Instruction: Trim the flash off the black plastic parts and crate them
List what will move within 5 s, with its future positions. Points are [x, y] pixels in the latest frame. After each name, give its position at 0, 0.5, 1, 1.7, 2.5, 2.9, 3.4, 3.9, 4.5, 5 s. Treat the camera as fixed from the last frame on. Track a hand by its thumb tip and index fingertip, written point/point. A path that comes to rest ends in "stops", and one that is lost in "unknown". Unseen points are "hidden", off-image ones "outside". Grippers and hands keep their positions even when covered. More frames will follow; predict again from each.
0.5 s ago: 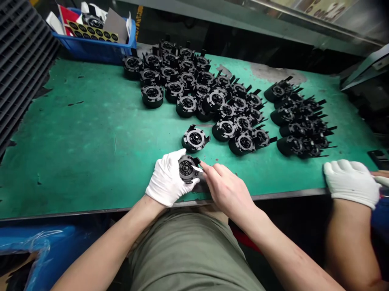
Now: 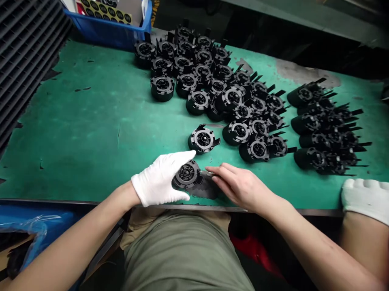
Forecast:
round black plastic part: [187, 174] [188, 173] [188, 173] [188, 173] [188, 173] [185, 168] [180, 159] [180, 161] stops
slim metal trimming knife: [218, 177] [214, 177] [214, 175] [214, 176] [213, 176] [213, 168] [200, 182] [209, 178] [210, 169] [210, 170]
left hand: [185, 192]/[195, 151] [192, 189]/[197, 153] [192, 190]/[199, 155] [192, 189]/[195, 155] [194, 189]/[196, 156] [193, 186]/[189, 150] [185, 169]/[177, 140] [193, 179]/[175, 141] [192, 177]/[177, 146] [191, 175]/[178, 146]
right hand: [216, 178]/[208, 169] [215, 177]/[206, 170] [214, 173]/[205, 171] [216, 176]/[206, 169] [215, 175]/[208, 173] [213, 171]/[204, 164] [201, 184]/[185, 171] [204, 179]/[195, 164] [211, 169]/[200, 160] [212, 171]/[199, 162]

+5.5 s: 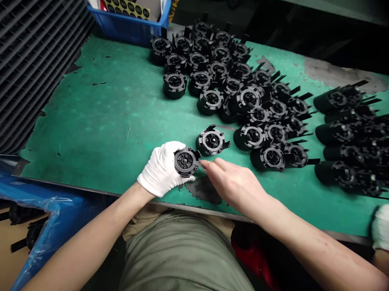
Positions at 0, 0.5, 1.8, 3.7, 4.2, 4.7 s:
round black plastic part: [186, 162] [190, 169] [191, 168] [152, 162] [148, 149] [166, 172]
slim metal trimming knife: [215, 171] [220, 178] [221, 175] [245, 176] [249, 182] [228, 178]
left hand: [197, 179]/[183, 146] [200, 194]/[190, 147] [198, 182]/[195, 149] [147, 166]/[168, 141] [160, 175]/[169, 134] [170, 195]/[159, 149]
right hand: [213, 170]/[205, 163] [214, 179]/[212, 170] [213, 173]/[214, 178] [237, 174]/[228, 162] [239, 179]/[230, 166] [224, 182]/[218, 166]

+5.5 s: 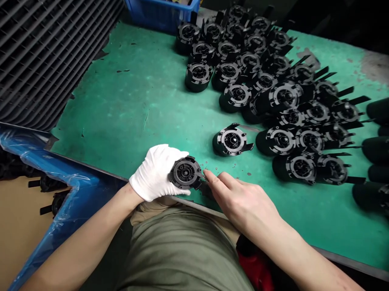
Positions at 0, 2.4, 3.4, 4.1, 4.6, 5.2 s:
round black plastic part: [185, 173] [149, 140] [154, 146] [155, 147] [157, 147] [168, 163]
slim metal trimming knife: [216, 186] hidden [220, 176] [219, 170] [219, 170] [215, 173]
left hand: [193, 197]/[187, 155] [153, 155]/[140, 127] [164, 159]/[143, 124] [165, 161]/[145, 127] [172, 165]/[148, 126] [180, 181]/[163, 142]

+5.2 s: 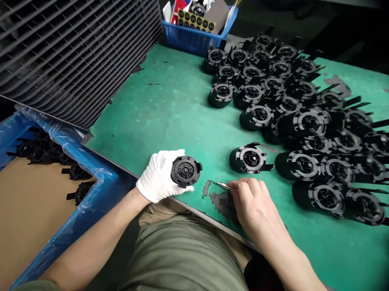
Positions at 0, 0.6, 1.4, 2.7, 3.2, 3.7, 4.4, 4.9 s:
round black plastic part: [185, 171] [186, 171] [186, 171] [193, 168] [199, 176] [204, 183] [178, 172] [196, 171]
slim metal trimming knife: [230, 188] [215, 182] [213, 186] [244, 194] [240, 195] [244, 199] [224, 193] [231, 189]
left hand: [195, 191]/[183, 151] [195, 190]/[183, 152] [195, 187]/[187, 158] [197, 188]/[188, 148] [196, 191]/[192, 164] [202, 199]/[219, 173] [187, 191]/[181, 155] [208, 192]/[201, 150]
right hand: [233, 192]/[229, 186] [214, 186]/[209, 173] [221, 191]/[205, 176] [239, 200]/[237, 183] [237, 202]/[234, 185] [241, 204]/[237, 188] [222, 199]/[217, 185] [228, 195]/[224, 178]

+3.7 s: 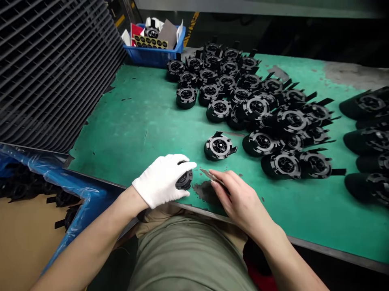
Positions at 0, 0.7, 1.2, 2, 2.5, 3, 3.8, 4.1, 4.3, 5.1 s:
round black plastic part: [184, 176] [158, 172] [173, 167] [172, 179] stops
slim metal trimming knife: [217, 181] [200, 180] [205, 175] [195, 184] [195, 188] [194, 187] [193, 189] [193, 188] [194, 187] [203, 191]
left hand: [185, 192]/[194, 164] [169, 188]/[158, 156] [187, 183]/[172, 148] [171, 185]/[181, 158] [172, 181]/[181, 158] stops
right hand: [216, 186]/[210, 173] [200, 186]/[194, 175] [204, 181]/[198, 167] [196, 189]/[188, 180] [197, 192]/[188, 186] [191, 188]/[196, 197] [196, 196]/[198, 199] [189, 188]/[194, 197] [190, 188]/[195, 196] [195, 189]/[192, 193]

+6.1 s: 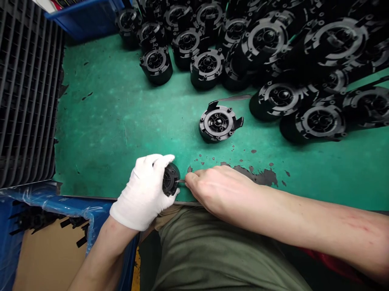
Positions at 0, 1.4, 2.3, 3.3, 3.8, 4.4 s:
slim metal trimming knife: [198, 184] [197, 180] [201, 181] [203, 189] [198, 184] [205, 201]
left hand: [170, 182]/[173, 157] [178, 189]/[160, 168] [177, 188]/[164, 168] stops
right hand: [197, 186]/[198, 191] [194, 185]/[188, 178] [196, 184]/[192, 181] [199, 199]/[190, 192] [195, 185]/[191, 182] [194, 211]/[190, 205]

